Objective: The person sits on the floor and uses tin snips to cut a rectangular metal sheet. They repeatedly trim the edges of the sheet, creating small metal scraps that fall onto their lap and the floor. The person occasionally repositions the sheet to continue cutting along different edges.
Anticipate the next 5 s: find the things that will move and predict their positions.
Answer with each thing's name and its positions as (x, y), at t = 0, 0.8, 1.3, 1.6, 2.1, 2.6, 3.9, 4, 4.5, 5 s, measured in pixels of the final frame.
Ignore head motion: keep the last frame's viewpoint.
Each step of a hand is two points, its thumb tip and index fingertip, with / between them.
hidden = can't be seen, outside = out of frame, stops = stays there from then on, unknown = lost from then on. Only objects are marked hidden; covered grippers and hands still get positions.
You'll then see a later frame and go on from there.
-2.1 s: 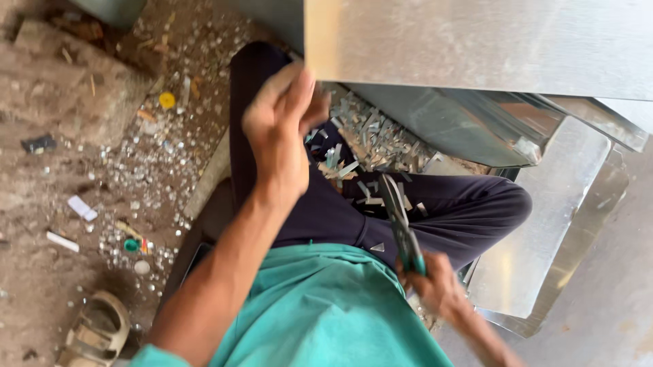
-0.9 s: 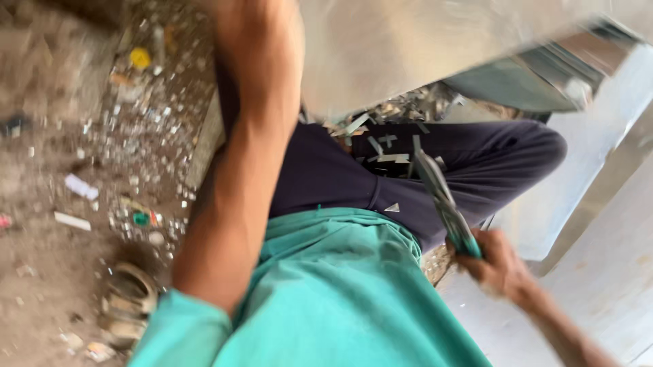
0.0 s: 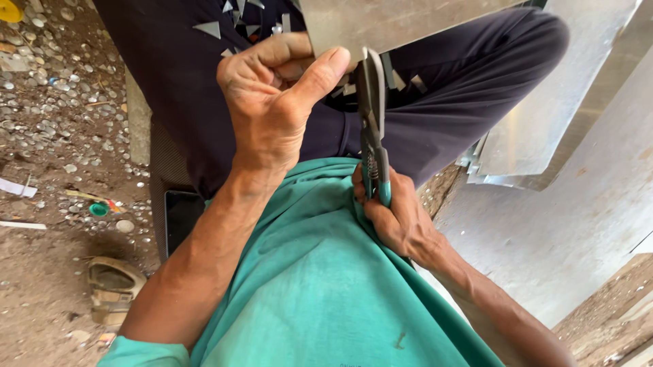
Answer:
tin snips with teal handles: (372, 133) (404, 117) (479, 167) (477, 163) (481, 165) (414, 204) (390, 132) (392, 134) (411, 177) (469, 132)
rectangular galvanized metal sheet: (393, 20) outside outside (484, 3) (479, 10) (510, 47) (478, 4) (481, 5) (539, 4) outside
right hand: (374, 206)/(364, 188) (413, 191)/(410, 169) (427, 222)/(425, 185) (426, 217)/(425, 185) (431, 219)/(427, 206) (409, 247)/(405, 238) (407, 214)/(383, 179) (404, 207)/(389, 190) (405, 228)/(402, 226) (418, 197)/(417, 148)

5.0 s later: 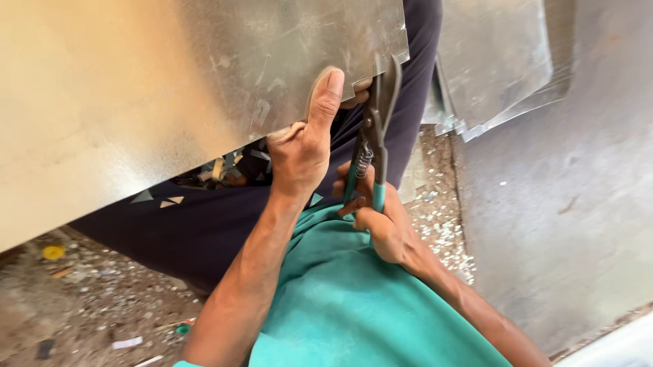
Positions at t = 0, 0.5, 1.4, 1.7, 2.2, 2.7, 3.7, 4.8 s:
tin snips with teal handles: (373, 135) (377, 123) (347, 142) (351, 152) (353, 179) (324, 184) (352, 216) (362, 185)
rectangular galvanized metal sheet: (179, 92) (173, 98) (188, 78) (200, 67) (261, 48) (288, 37) outside outside
left hand: (334, 89)/(332, 73) (340, 89)/(341, 77) (317, 103)/(312, 95) (338, 95)/(331, 94) (210, 155)/(202, 183) (199, 202)/(174, 170) unknown
right hand: (363, 218)/(343, 173) (367, 198)/(355, 186) (364, 220)/(345, 195) (365, 226)/(348, 210) (392, 234)/(367, 213) (379, 241)/(339, 211) (381, 248)/(370, 241) (362, 220)/(355, 216)

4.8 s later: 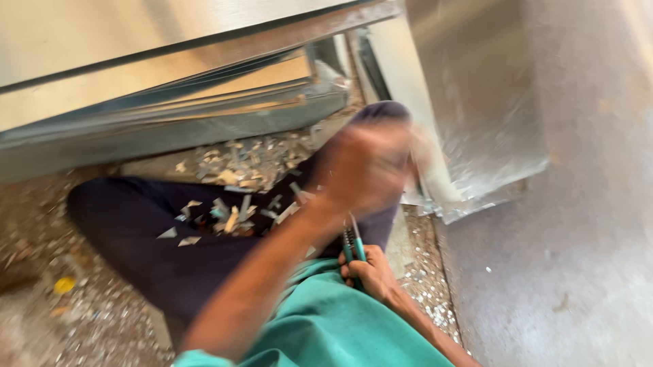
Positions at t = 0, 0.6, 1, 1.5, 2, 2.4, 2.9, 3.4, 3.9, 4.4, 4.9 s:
tin snips with teal handles: (352, 236) (340, 226) (351, 226) (302, 234) (257, 213) (266, 208) (312, 203) (305, 193) (312, 193) (308, 189) (301, 202)
rectangular galvanized metal sheet with stamped markings: (133, 31) (133, 31) (162, 64) (196, 102) (153, 135) (144, 156) (168, 190) (170, 193) (173, 197) (179, 203) (111, 184)
right hand: (350, 268)/(344, 264) (365, 272)/(356, 270) (370, 264)/(360, 258) (332, 283)/(311, 269) (290, 264)/(277, 253) (306, 252)/(301, 253) (323, 279)/(302, 241) (321, 261)/(300, 228) (322, 251)/(313, 244) (320, 253)/(315, 249) (346, 236)/(342, 238)

